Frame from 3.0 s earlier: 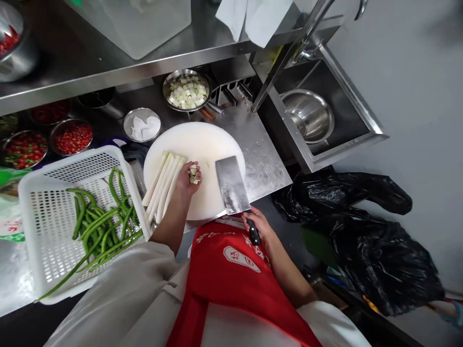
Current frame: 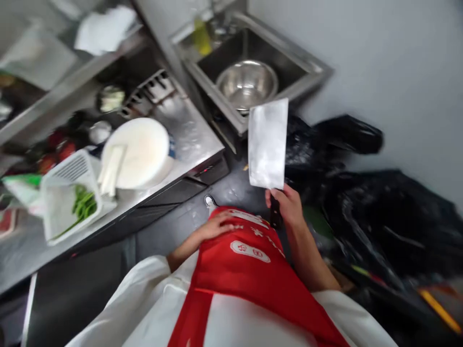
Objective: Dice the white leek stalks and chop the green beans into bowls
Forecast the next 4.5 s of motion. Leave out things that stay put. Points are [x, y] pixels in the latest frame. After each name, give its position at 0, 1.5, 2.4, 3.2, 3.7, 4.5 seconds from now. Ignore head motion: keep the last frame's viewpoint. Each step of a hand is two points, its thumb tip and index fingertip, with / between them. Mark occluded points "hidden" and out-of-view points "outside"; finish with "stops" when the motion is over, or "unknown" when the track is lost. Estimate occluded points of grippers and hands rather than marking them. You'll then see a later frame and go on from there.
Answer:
steel cleaver with black handle: [268, 147] [147, 141] [144, 150] [140, 146] [150, 142] [142, 133]
bunch of white leek stalks: [114, 171] [121, 161] [113, 157] [119, 150] [136, 151] [137, 155]
right hand: [268, 188]/[267, 193] [161, 147]/[163, 147] [149, 159]/[155, 157] [144, 156]/[151, 155] [156, 153]/[160, 153] [153, 138]/[152, 138]

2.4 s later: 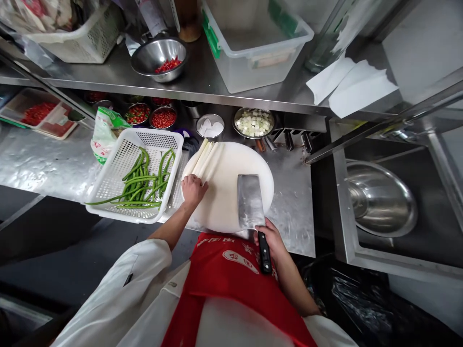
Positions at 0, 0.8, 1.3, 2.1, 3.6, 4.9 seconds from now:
steel cleaver with black handle: [250, 202] [251, 196] [264, 202] [263, 184] [248, 183] [240, 180]
bunch of white leek stalks: [207, 166] [216, 163] [237, 175] [232, 181] [215, 183] [243, 174]
left hand: [206, 183]/[202, 186] [217, 189]/[218, 181] [221, 174]/[235, 173] [226, 192]/[225, 183] [234, 190]/[237, 188] [233, 184]/[235, 184]
right hand: [255, 227]/[255, 221] [254, 221]/[254, 216] [269, 231]/[267, 226] [278, 210]/[270, 200] [262, 208]/[256, 201] [260, 211]/[254, 206]

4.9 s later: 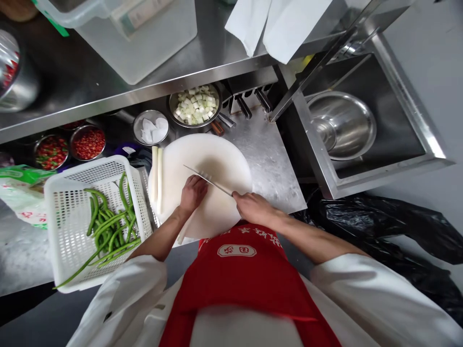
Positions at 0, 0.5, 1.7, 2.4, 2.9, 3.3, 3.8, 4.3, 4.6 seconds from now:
steel cleaver with black handle: [211, 181] [198, 174] [201, 181] [193, 182] [214, 199] [193, 188] [202, 197] [201, 201] [204, 204]
bunch of white leek stalks: [194, 202] [194, 208] [191, 209] [189, 210] stops
left hand: [207, 186]/[209, 184] [208, 190]/[207, 185] [203, 195]/[205, 191] [202, 196]/[204, 191] [201, 197]/[204, 194] [200, 200]/[201, 195] [199, 200]/[201, 196] [196, 205]/[198, 201] [196, 204]/[199, 200]
right hand: [243, 205]/[236, 200] [228, 198]/[223, 191] [230, 204]/[230, 201] [222, 202]/[221, 200] [246, 223]/[244, 220] [222, 208]/[222, 206] [233, 221]/[232, 219] [234, 225]/[234, 223] [236, 230]/[235, 229]

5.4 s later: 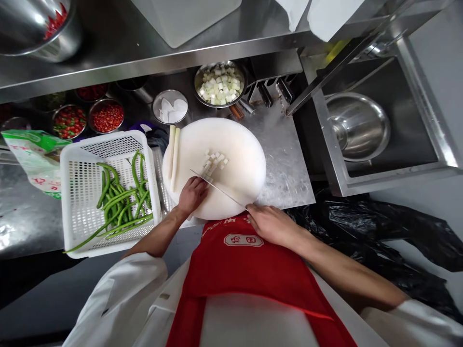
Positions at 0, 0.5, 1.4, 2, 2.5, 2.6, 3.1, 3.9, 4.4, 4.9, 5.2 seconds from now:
steel cleaver with black handle: [219, 189] [202, 178] [211, 170] [219, 179] [209, 172] [218, 179] [222, 184] [213, 185] [203, 178] [214, 191] [209, 188]
bunch of white leek stalks: [198, 193] [196, 193] [203, 181] [203, 185] [202, 184] [203, 183] [203, 183] [199, 188] stops
left hand: [206, 189]/[209, 185] [204, 193]/[206, 189] [211, 180]/[212, 177] [210, 181]/[211, 180] [210, 181]/[212, 179] [210, 181]/[212, 180] [209, 181]/[211, 183] [206, 187]/[207, 187] stops
right hand: [248, 214]/[246, 213] [231, 203]/[231, 201] [237, 191]/[237, 191] [253, 203]/[251, 203] [237, 195]/[238, 196] [247, 201]/[247, 204] [251, 208]/[250, 210] [246, 209]/[244, 209] [231, 201]/[230, 199] [244, 217]/[243, 216] [241, 211]/[239, 210]

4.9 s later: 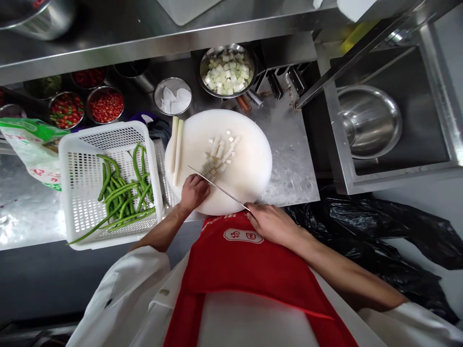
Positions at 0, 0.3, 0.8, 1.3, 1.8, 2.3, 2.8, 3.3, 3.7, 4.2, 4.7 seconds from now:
steel cleaver with black handle: [218, 187] [213, 183] [209, 178] [215, 189] [207, 182] [212, 191] [210, 190] [207, 193] [209, 194] [210, 197] [204, 190]
bunch of white leek stalks: [200, 186] [200, 186] [200, 184] [199, 187] [198, 187] [197, 190] [193, 192] [196, 193] [191, 193] stops
left hand: [207, 186]/[208, 186] [207, 184]/[208, 185] [207, 184]/[208, 183] [206, 187]/[206, 186] [204, 189]/[205, 188] [205, 191]/[206, 191] [201, 194]/[202, 193] [204, 194]/[205, 194] [196, 195]/[197, 194] [200, 194]/[201, 194] [194, 197]/[196, 193]
right hand: [249, 214]/[247, 213] [245, 208]/[243, 207] [237, 203]/[236, 201] [246, 216]/[246, 216] [234, 207]/[232, 202] [241, 217]/[241, 216] [237, 216]/[235, 210] [235, 214]/[234, 212] [237, 220]/[234, 213] [238, 221]/[238, 220] [230, 212]/[230, 211]

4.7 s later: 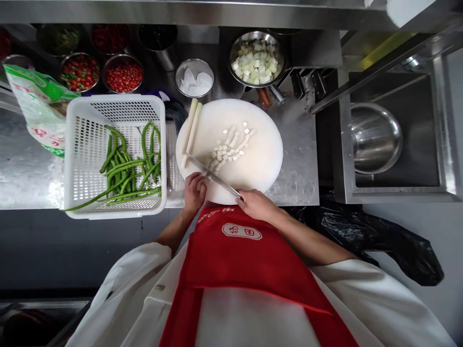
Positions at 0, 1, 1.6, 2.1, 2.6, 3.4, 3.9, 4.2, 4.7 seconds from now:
steel cleaver with black handle: [214, 176] [231, 188] [328, 201] outside outside [304, 202] [278, 160] [262, 145] [249, 152]
small leek end stubs: hidden [207, 182] [333, 174] outside hidden hidden hidden hidden hidden
left hand: [203, 182]/[205, 178] [212, 182]/[207, 177] [334, 179]/[333, 169] outside unknown
right hand: [238, 200]/[237, 200] [253, 213]/[259, 212] [319, 238]/[314, 223] outside outside [318, 241]/[313, 241] [274, 184]/[277, 190] [266, 171]/[269, 175] [255, 175]/[258, 177]

